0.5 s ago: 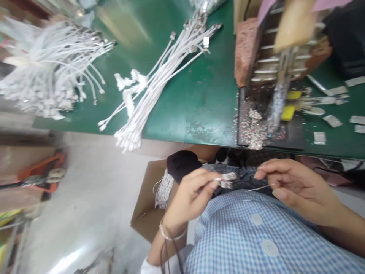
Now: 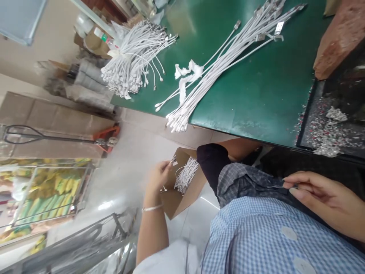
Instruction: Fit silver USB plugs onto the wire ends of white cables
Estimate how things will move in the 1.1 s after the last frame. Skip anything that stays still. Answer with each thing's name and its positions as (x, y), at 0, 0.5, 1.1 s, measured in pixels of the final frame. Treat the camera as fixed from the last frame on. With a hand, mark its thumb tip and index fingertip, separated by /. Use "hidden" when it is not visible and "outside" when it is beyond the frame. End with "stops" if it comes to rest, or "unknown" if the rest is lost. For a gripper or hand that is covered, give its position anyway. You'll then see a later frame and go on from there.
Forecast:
small bunch of white cables with silver USB plugs: (171, 165) (190, 164) hidden
thin solder wire: (289, 191) (269, 190) (277, 196)
left hand: (172, 163)/(173, 164) (193, 162)/(191, 157) (226, 149)/(221, 142)

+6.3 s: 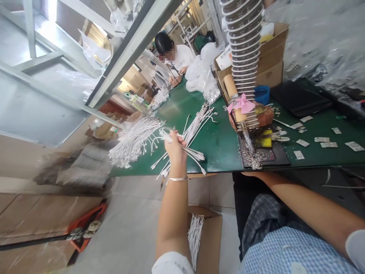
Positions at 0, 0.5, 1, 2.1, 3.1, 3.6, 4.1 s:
thin solder wire: hidden hidden hidden hidden (273, 179) (263, 188) (275, 192)
bunch of white cables with silver USB plugs: (180, 145) (168, 143) (173, 156) (184, 192) (245, 187) (227, 201) (208, 215)
left hand: (171, 123)/(176, 131) (184, 130)/(186, 137) (171, 144)/(185, 151) (151, 162)/(163, 168) (251, 180)/(258, 174) unknown

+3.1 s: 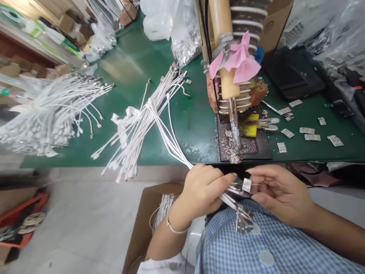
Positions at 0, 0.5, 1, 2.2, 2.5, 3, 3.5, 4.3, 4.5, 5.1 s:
thin solder wire: (254, 184) (241, 196) (252, 195) (246, 197) (254, 196) (249, 189) (251, 170) (254, 161) stops
bunch of white cables with silver USB plugs: (220, 194) (196, 216) (168, 243) (230, 202) (228, 197) (220, 188) (215, 162) (213, 158) stops
right hand: (253, 194)/(244, 176) (256, 198)/(255, 201) (268, 195)/(269, 205) (252, 196)/(254, 198) (253, 193)/(251, 194) (257, 191)/(255, 189) (261, 176)/(263, 180) (260, 169)/(263, 169) (259, 168)/(262, 168) (258, 169)/(259, 171)

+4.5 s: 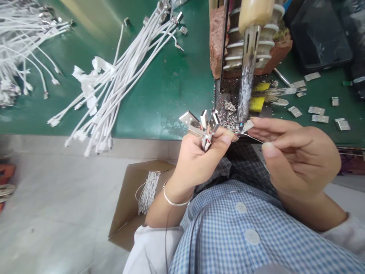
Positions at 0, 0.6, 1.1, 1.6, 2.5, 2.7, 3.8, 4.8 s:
thin solder wire: (255, 139) (254, 139) (250, 142) (251, 144) (232, 158) (230, 163) (236, 160) (252, 186)
bunch of white cables with silver USB plugs: (205, 132) (206, 132) (207, 135) (208, 137) (207, 173) (204, 175) (217, 175) (218, 175)
left hand: (230, 134)/(235, 146) (230, 134)/(229, 152) (229, 136)/(225, 151) (229, 137)/(225, 152) unknown
right hand: (258, 148)/(265, 146) (257, 149)/(262, 150) (254, 152)/(261, 155) (255, 154)/(263, 156) (247, 173)/(241, 168) (249, 171)/(240, 170) (250, 169)/(247, 171) (248, 167)/(242, 171)

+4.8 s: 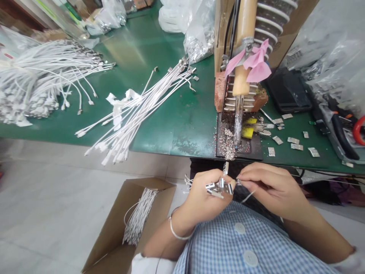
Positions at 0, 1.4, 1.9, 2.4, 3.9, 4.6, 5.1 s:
thin solder wire: (248, 197) hidden hidden hidden hidden hidden (245, 168)
bunch of white cables with silver USB plugs: (220, 187) (202, 193) (197, 187) (192, 182) (198, 177) (210, 170) (208, 163)
left hand: (228, 189)/(229, 197) (216, 192)/(217, 201) unknown
right hand: (244, 181)/(240, 184) (308, 158)/(297, 165) (311, 96)/(293, 90) (304, 100)/(287, 93) outside/(333, 186) (269, 198)/(268, 203) (251, 173)/(255, 179)

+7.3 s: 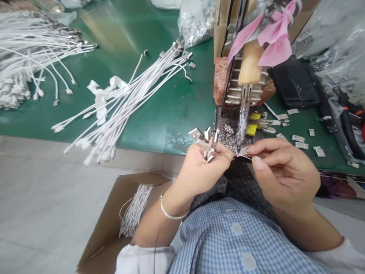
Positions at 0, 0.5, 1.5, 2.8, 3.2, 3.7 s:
bunch of white cables with silver USB plugs: (208, 144) (207, 144) (207, 144) (213, 156) (211, 155) (212, 159)
left hand: (225, 156)/(219, 166) (226, 156)/(218, 166) (227, 156)/(218, 166) (234, 155)/(220, 169) (232, 154)/(217, 166) (230, 156)/(224, 172)
right hand: (252, 161)/(259, 170) (252, 162)/(259, 171) (251, 160)/(257, 169) (247, 166)/(252, 174) (246, 163)/(254, 171) (248, 163)/(255, 172)

